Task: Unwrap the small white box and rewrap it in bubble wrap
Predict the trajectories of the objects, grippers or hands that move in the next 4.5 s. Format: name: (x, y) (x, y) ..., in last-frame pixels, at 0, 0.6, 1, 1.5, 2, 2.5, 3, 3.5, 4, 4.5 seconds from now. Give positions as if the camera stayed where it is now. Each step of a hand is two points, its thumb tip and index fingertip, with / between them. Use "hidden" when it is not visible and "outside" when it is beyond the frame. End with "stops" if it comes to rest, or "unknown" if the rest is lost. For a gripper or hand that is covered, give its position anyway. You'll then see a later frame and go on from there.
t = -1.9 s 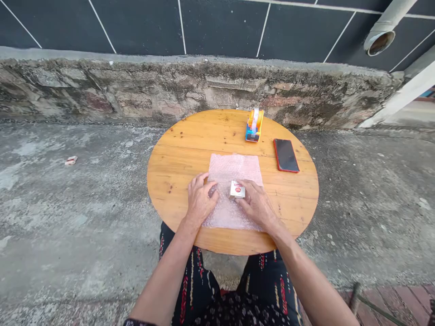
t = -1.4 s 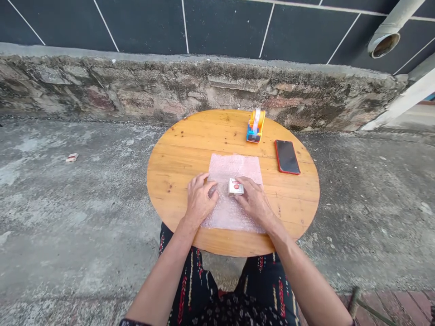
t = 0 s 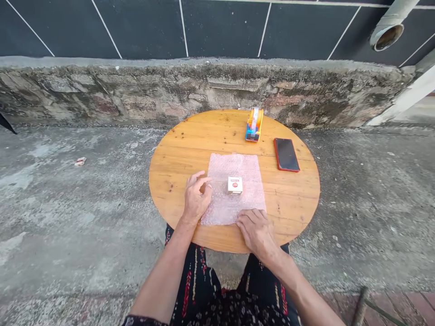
pink bubble wrap sheet: (234, 189) (234, 189) (234, 189) (237, 186) (237, 187) (237, 187) (240, 178) stops
left hand: (208, 185)/(212, 180) (226, 217)/(232, 206) (224, 210)/(230, 213) (221, 211)/(228, 210) (223, 210)/(229, 210) (223, 209)/(227, 211) (227, 192)/(228, 192) (230, 186)/(231, 188) stops
right hand: (241, 220)/(237, 222) (243, 213)/(241, 217) (262, 200)/(259, 202) (239, 195)/(236, 173) (239, 194)/(237, 176) (240, 195)/(237, 177) (266, 177)/(255, 169) (253, 186)/(250, 181) (274, 167)/(263, 170) (253, 186)/(251, 180)

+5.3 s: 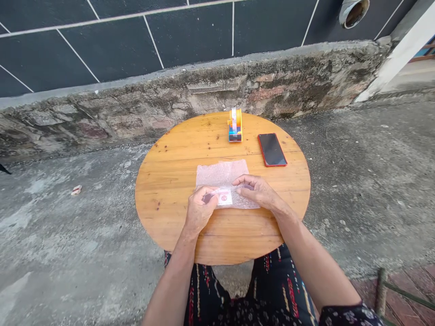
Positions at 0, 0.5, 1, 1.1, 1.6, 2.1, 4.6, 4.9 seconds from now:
left hand: (217, 195)/(218, 196) (217, 196)/(218, 196) (217, 195)/(217, 198) (217, 195)/(217, 197) (205, 193)/(205, 191) (189, 217)/(187, 214) (219, 190)/(215, 187) (223, 197)/(222, 192)
right hand: (236, 191)/(234, 187) (236, 192)/(234, 188) (229, 209)/(219, 206) (228, 207)/(218, 203) (227, 204)/(221, 201) (228, 205)/(220, 200) (225, 203)/(220, 195) (227, 202)/(220, 186)

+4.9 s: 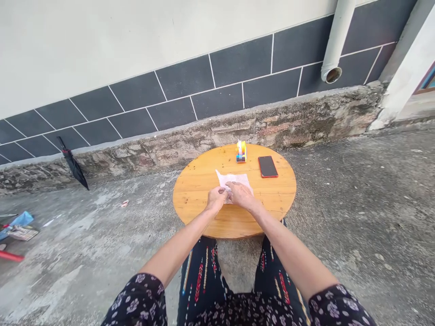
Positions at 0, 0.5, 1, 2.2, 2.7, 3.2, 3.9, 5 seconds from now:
left hand: (228, 193)/(228, 191) (225, 195)/(230, 196) (229, 196)/(232, 196) (228, 195)/(231, 200) (228, 195)/(230, 200) (228, 195)/(230, 198) (228, 194)/(231, 198) (225, 199)/(227, 189)
right hand: (230, 195)/(226, 185) (231, 195)/(225, 184) (233, 196)/(226, 186) (244, 195)/(245, 196) (240, 194)/(242, 196) (238, 195)/(240, 195) (233, 190)/(235, 196) (232, 200)/(228, 187)

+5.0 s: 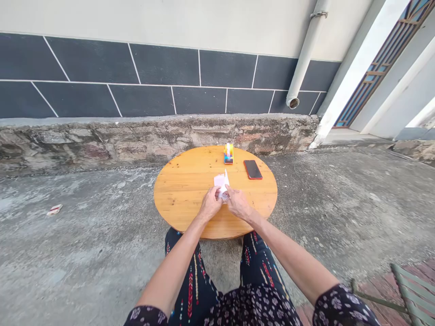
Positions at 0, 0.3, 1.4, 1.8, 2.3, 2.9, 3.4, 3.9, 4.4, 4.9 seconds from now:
pink bubble wrap sheet: (222, 187) (222, 188) (224, 187) (224, 187) (224, 187) (224, 188) (224, 188) (225, 185) (226, 188) (226, 196)
left hand: (220, 198)/(223, 189) (220, 199)/(224, 188) (223, 196)/(224, 191) (224, 196)/(225, 191) (223, 196)/(227, 192) (223, 196)/(228, 193) (223, 195)/(229, 192) (222, 195)/(228, 191) (223, 195)/(227, 193) (227, 198)/(228, 200)
right hand: (229, 199)/(223, 186) (230, 196)/(222, 186) (230, 183)/(226, 183) (227, 184)/(225, 187) (226, 184)/(222, 183) (226, 183)/(222, 185) (224, 185)/(220, 187) (229, 199)/(226, 185) (228, 200)/(226, 187) (229, 205)/(228, 197)

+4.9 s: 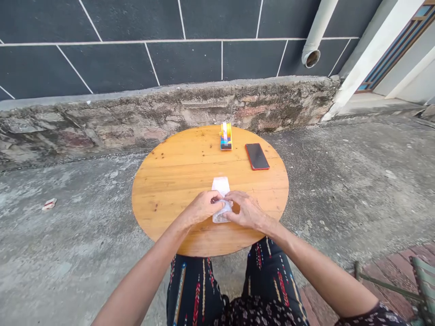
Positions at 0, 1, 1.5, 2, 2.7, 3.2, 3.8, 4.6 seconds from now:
small white box: hidden (224, 207) (224, 202) (223, 195) (223, 191) (223, 196) stops
pink bubble wrap sheet: (222, 200) (222, 199) (221, 198) (222, 196) (222, 191) (222, 194) (222, 198) (224, 198)
left hand: (222, 204)/(224, 206) (221, 196)/(215, 206) (209, 196)/(214, 193) (217, 197)/(219, 189) (218, 182)/(217, 194) (218, 199)/(219, 190) (217, 211)/(218, 197) (218, 204)/(219, 196)
right hand: (225, 213)/(223, 201) (225, 215)/(224, 202) (225, 212)/(228, 207) (223, 203)/(227, 199) (223, 189)/(227, 184) (225, 201)/(227, 191) (224, 181)/(217, 180) (219, 182)/(217, 185)

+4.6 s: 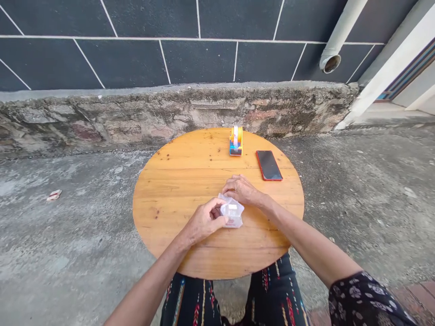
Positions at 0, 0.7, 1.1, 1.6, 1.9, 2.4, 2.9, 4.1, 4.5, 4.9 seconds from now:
small white box: (232, 212) (231, 213) (229, 203) (230, 206) stops
left hand: (226, 219)/(227, 209) (228, 205)/(229, 205) (228, 197)/(222, 208) (227, 200)/(224, 211) (226, 202)/(227, 209) (226, 203)/(226, 212) (225, 203)/(224, 212) (227, 213)/(233, 206) stops
right hand: (227, 191)/(225, 195) (233, 224)/(230, 203) (234, 215)/(229, 199) (235, 215)/(234, 192) (235, 220)/(238, 191) (230, 216)/(229, 193) (236, 218)/(233, 191) (233, 212)/(230, 203) (234, 215)/(230, 202) (243, 199)/(236, 192)

